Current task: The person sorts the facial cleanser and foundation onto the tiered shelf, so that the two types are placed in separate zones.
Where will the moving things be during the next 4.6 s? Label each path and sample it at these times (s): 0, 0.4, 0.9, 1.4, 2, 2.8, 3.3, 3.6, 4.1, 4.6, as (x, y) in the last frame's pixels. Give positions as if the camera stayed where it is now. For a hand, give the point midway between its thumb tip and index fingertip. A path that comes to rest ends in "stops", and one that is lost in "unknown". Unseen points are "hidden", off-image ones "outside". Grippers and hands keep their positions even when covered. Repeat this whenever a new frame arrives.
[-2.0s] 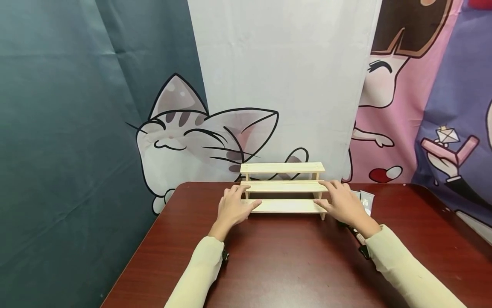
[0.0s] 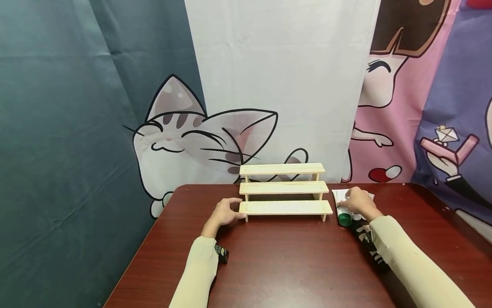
white tube with green cap: (342, 206) (340, 205) (337, 204) (340, 199) (343, 186) (325, 172) (312, 165) (303, 161) (291, 158) (279, 154)
right hand: (343, 203) (341, 204) (337, 202) (341, 195) (345, 181) (327, 166) (314, 160) (306, 158) (293, 155) (282, 150)

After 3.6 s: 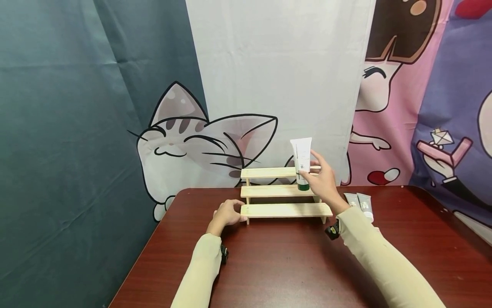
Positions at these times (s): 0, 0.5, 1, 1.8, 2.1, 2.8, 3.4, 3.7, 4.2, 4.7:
white tube with green cap: (302, 163) (290, 161) (279, 157) (270, 153) (268, 153) (260, 153) stops
right hand: (305, 160) (293, 158) (281, 153) (272, 149) (271, 149) (263, 150) (261, 150) (261, 151) (265, 153) (273, 154)

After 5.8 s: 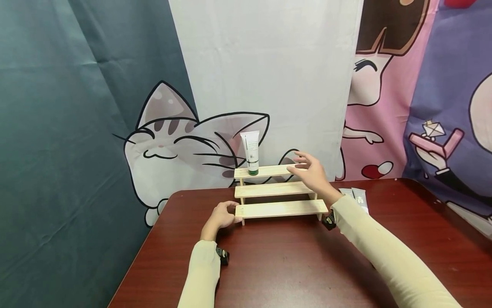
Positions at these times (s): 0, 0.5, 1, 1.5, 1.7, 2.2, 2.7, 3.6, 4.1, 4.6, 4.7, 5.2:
right hand: (291, 159) (306, 162) (321, 167) (337, 172) (343, 176) (348, 185) (349, 191) (351, 199) (346, 200) (343, 200) (344, 199) (342, 193)

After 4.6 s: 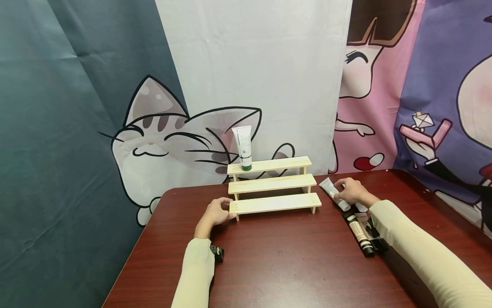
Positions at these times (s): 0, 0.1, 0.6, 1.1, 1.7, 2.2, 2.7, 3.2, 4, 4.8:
translucent tube with white cap: (336, 194) (336, 194) (335, 188) (334, 182) (330, 173) (320, 166) (312, 161) (301, 157) (285, 152) (275, 149)
right hand: (336, 193) (337, 192) (335, 187) (336, 180) (332, 172) (323, 165) (314, 160) (303, 157) (287, 152) (277, 148)

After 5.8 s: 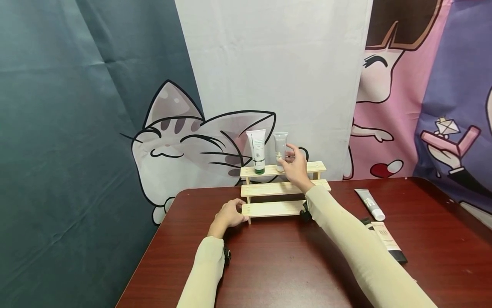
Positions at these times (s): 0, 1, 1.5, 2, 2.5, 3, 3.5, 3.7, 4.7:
right hand: (283, 152) (280, 152) (281, 154) (284, 156) (296, 159) (305, 163) (313, 166) (317, 167) (340, 177)

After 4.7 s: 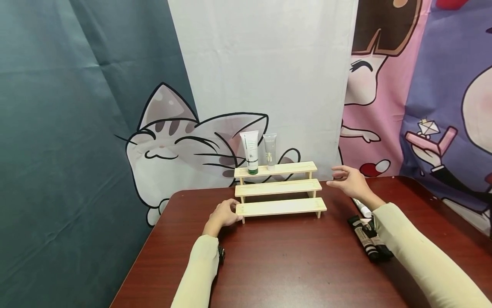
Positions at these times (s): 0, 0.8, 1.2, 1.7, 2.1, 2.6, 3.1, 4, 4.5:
translucent tube with white cap: (362, 206) (362, 206) (362, 206) (362, 206) (359, 201) (358, 201) (357, 198) (346, 183) (338, 175)
right hand: (330, 176) (343, 185) (347, 190) (352, 191) (358, 197) (361, 202) (358, 197) (345, 182) (339, 174)

